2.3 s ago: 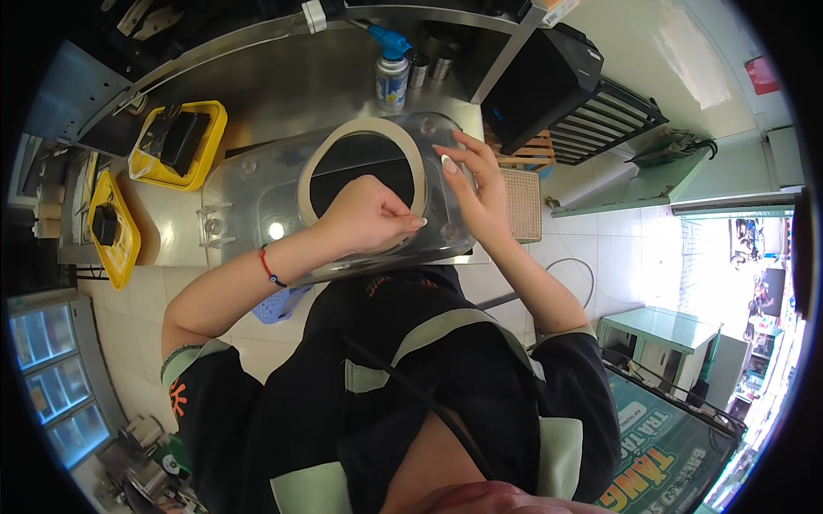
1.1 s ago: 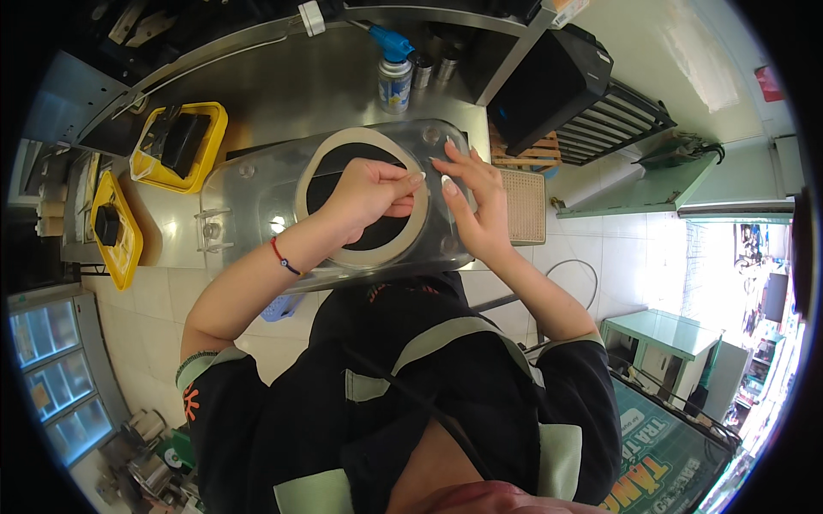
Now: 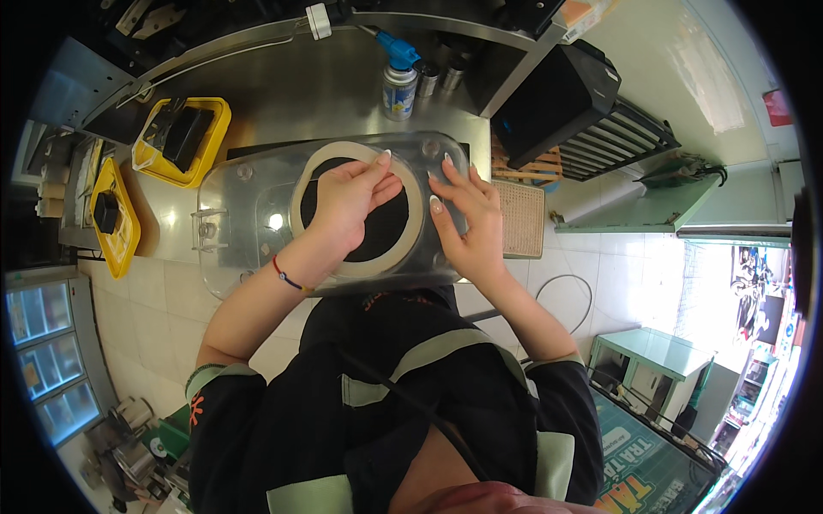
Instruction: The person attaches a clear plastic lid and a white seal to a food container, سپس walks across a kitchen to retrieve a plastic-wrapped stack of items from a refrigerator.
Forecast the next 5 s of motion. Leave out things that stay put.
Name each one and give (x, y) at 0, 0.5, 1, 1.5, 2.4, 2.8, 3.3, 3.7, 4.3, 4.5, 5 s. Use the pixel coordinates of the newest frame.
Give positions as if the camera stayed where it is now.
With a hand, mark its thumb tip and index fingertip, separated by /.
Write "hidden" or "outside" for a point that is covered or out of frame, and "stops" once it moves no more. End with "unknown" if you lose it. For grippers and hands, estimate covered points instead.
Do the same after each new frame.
clear plastic container: (328, 213) (334, 211) (332, 210) (295, 199) (308, 196) (308, 193) (303, 193) (319, 184) (292, 179) (296, 202) (296, 210)
white seal ring: (356, 208) (357, 212) (355, 212) (300, 191) (305, 193) (309, 187) (306, 186) (332, 167) (325, 142) (325, 153) (318, 153)
left hand: (383, 155)/(388, 168) (378, 167)/(383, 173) (379, 164)/(386, 172) (345, 156)/(350, 164) (325, 152)/(328, 163) (316, 128)/(314, 137) (320, 132)/(322, 141) (379, 127)/(386, 132) (200, 185)/(176, 181) (216, 267)/(200, 256) (225, 120)/(224, 115)
right hand: (439, 205)/(435, 185) (441, 204)/(436, 186) (430, 214)/(434, 186) (357, 273)/(373, 208) (389, 186)/(399, 151) (397, 183)/(407, 147) (394, 187)/(404, 148) (423, 132)/(421, 99) (416, 134)/(430, 118) (418, 102)/(417, 101) (256, 139)/(279, 150)

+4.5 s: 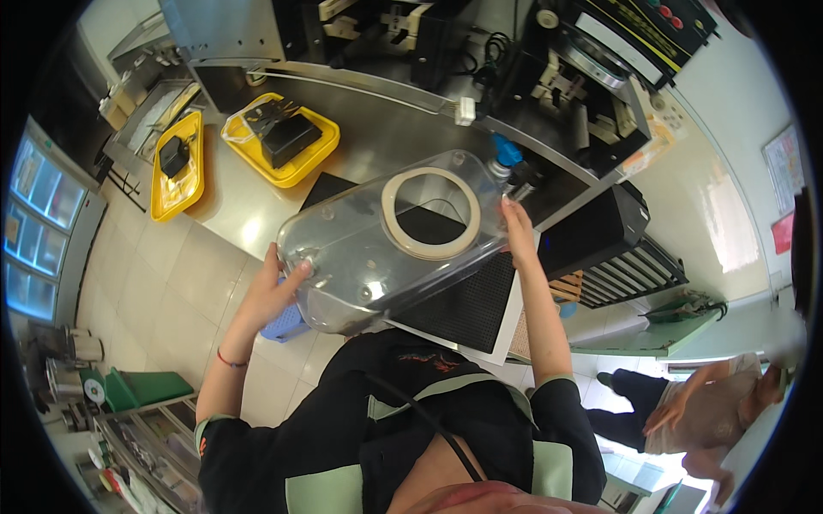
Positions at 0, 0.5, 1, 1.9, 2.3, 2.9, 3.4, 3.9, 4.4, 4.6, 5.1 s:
clear plastic container: (392, 242) (401, 244) (406, 253) (409, 260) (411, 259) (410, 261) (411, 259) (415, 247) (448, 222) (433, 211) (388, 231)
white seal ring: (431, 213) (426, 211) (429, 214) (427, 211) (427, 211) (424, 210) (428, 212) (435, 211) (469, 200) (452, 189) (429, 201)
left hand: (305, 260)/(276, 246) (373, 148)/(363, 143) (383, 180)/(377, 192) (382, 182)/(375, 195) (383, 180)/(375, 193) (384, 180)/(376, 193) (385, 180)/(377, 192) (390, 178)/(380, 185) (411, 176)/(397, 191) (356, 135)/(356, 139) (250, 368)/(247, 363)
right hand: (506, 201)/(500, 200) (387, 177)/(393, 194) (393, 190)/(397, 207) (392, 202)/(401, 216) (395, 225)/(402, 234) (405, 240)/(413, 243) (391, 193)/(397, 206) (410, 177)/(410, 181) (443, 153)/(444, 167) (433, 135)/(427, 161) (419, 163)/(423, 176)

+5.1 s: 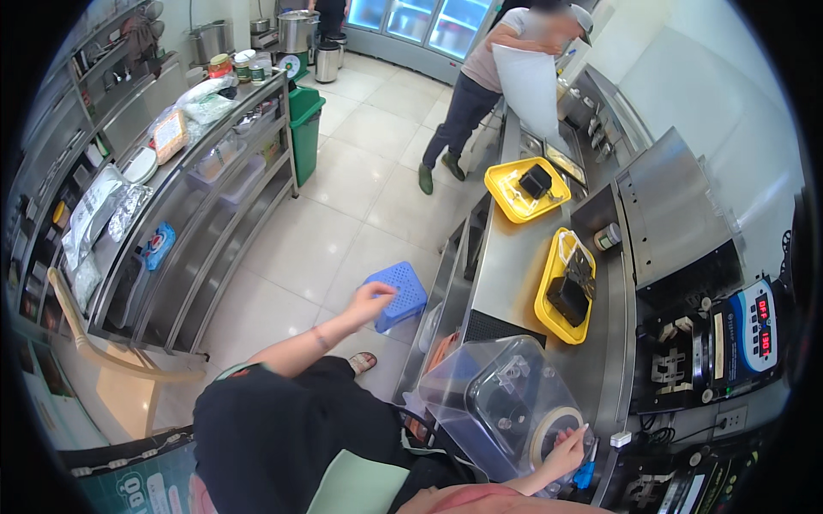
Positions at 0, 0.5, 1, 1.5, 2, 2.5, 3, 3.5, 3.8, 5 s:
glass refrigerator door with white notice: (463, 26) (463, 26) (463, 26) (463, 26) (463, 26) (463, 26) (463, 26) (463, 26) (463, 26) (479, 9)
left hand: (394, 298)/(395, 293) (273, 246)/(277, 245) (216, 218)/(219, 221) (318, 185)/(322, 193) (347, 133)/(346, 142) (357, 88)/(353, 90) (380, 39)/(377, 39) (323, 84)/(318, 88) (351, 68)/(349, 73) outside
right hand: (585, 427)/(570, 430) (551, 405)/(569, 423) (529, 362)/(555, 379) (529, 261)/(544, 271) (477, 128)/(479, 125) (383, 61)/(378, 54) (400, 64)/(397, 60) (403, 21)/(399, 17) (423, 26)/(425, 26) (452, 3)/(457, 6)

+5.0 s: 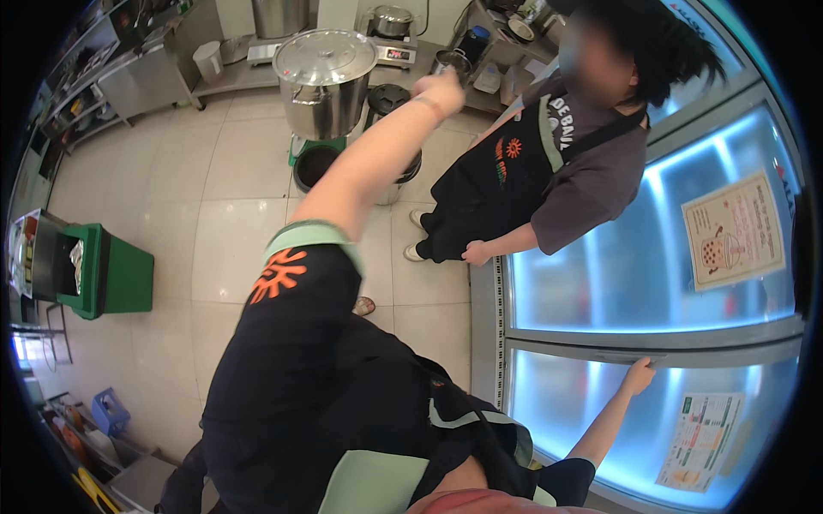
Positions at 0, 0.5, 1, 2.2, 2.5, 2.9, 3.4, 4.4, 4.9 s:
glass refrigerator door with white notice: (649, 430) (644, 433) (647, 429) (647, 437) (648, 445) (606, 477) outside stops
left hand: (449, 94)/(445, 75) (496, 88)/(504, 55) (491, 72)/(499, 52) (292, 251)/(291, 251) (353, 238)/(352, 235) (481, 312)/(484, 311) (699, 446)/(706, 450) unknown
right hand: (648, 352)/(645, 366) (642, 355)/(636, 366) (643, 356)/(642, 365) (636, 362)/(634, 371) (625, 366)/(623, 373) (556, 432)/(556, 441) (408, 471)/(399, 468) outside (472, 506)/(469, 501)

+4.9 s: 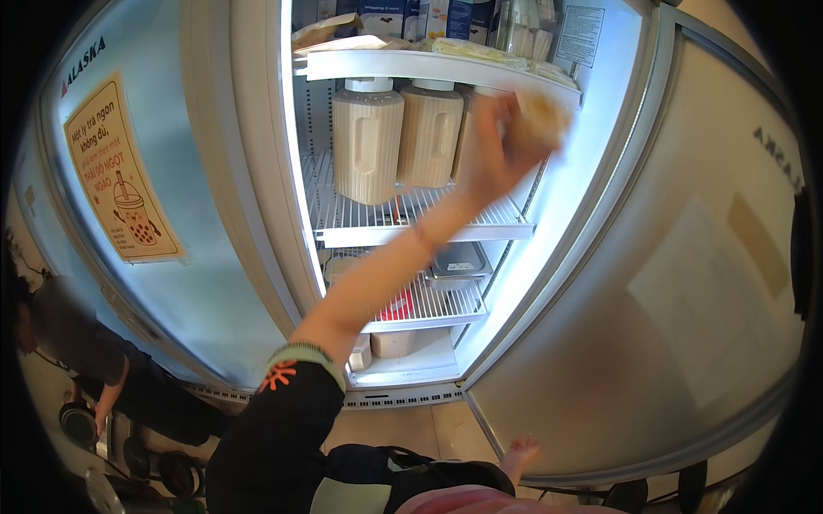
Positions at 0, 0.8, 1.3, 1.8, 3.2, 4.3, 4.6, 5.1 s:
plastic-wrapped stack of yellow slices: (540, 120) (214, 496) (292, 455) (276, 485) outside outside outside outside
left hand: (550, 155)/(514, 99) (207, 481)/(201, 483) (289, 455)/(273, 436) (267, 493)/(274, 474) outside outside outside outside
right hand: (541, 442)/(537, 438) (376, 448)/(385, 434) (315, 472)/(294, 432) (299, 510)/(281, 464) outside outside outside outside

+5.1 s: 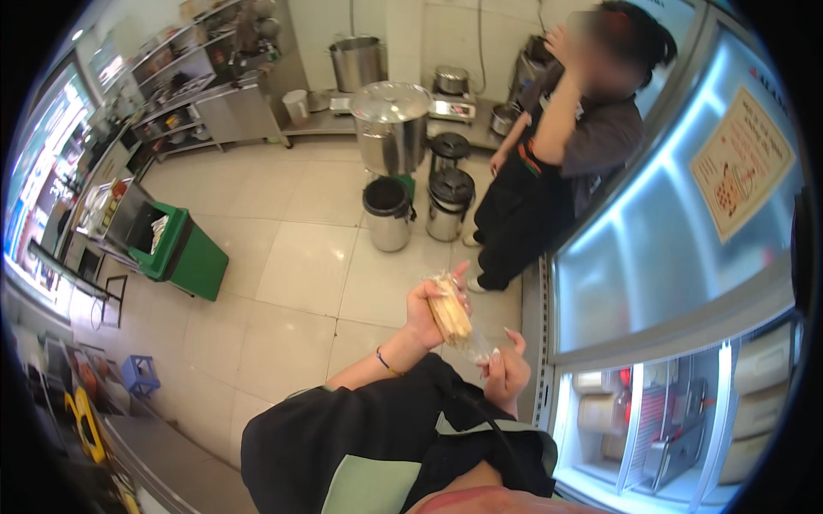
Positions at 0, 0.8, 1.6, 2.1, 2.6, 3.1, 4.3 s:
plastic-wrapped stack of yellow slices: (449, 311) (443, 308) (507, 312) (542, 274) (524, 266) (520, 277) (530, 306)
left hand: (436, 290)/(463, 267) (446, 288)/(441, 275) (511, 294)/(524, 282) (534, 243)/(539, 230) (527, 241)/(524, 234) (538, 261)/(526, 244) (550, 304)/(544, 290)
right hand: (498, 354)/(485, 368) (456, 338)/(465, 340) (489, 357)/(495, 375) (521, 390)/(522, 411) (547, 348)/(551, 363) (532, 318)/(531, 327) (532, 332)/(542, 337)

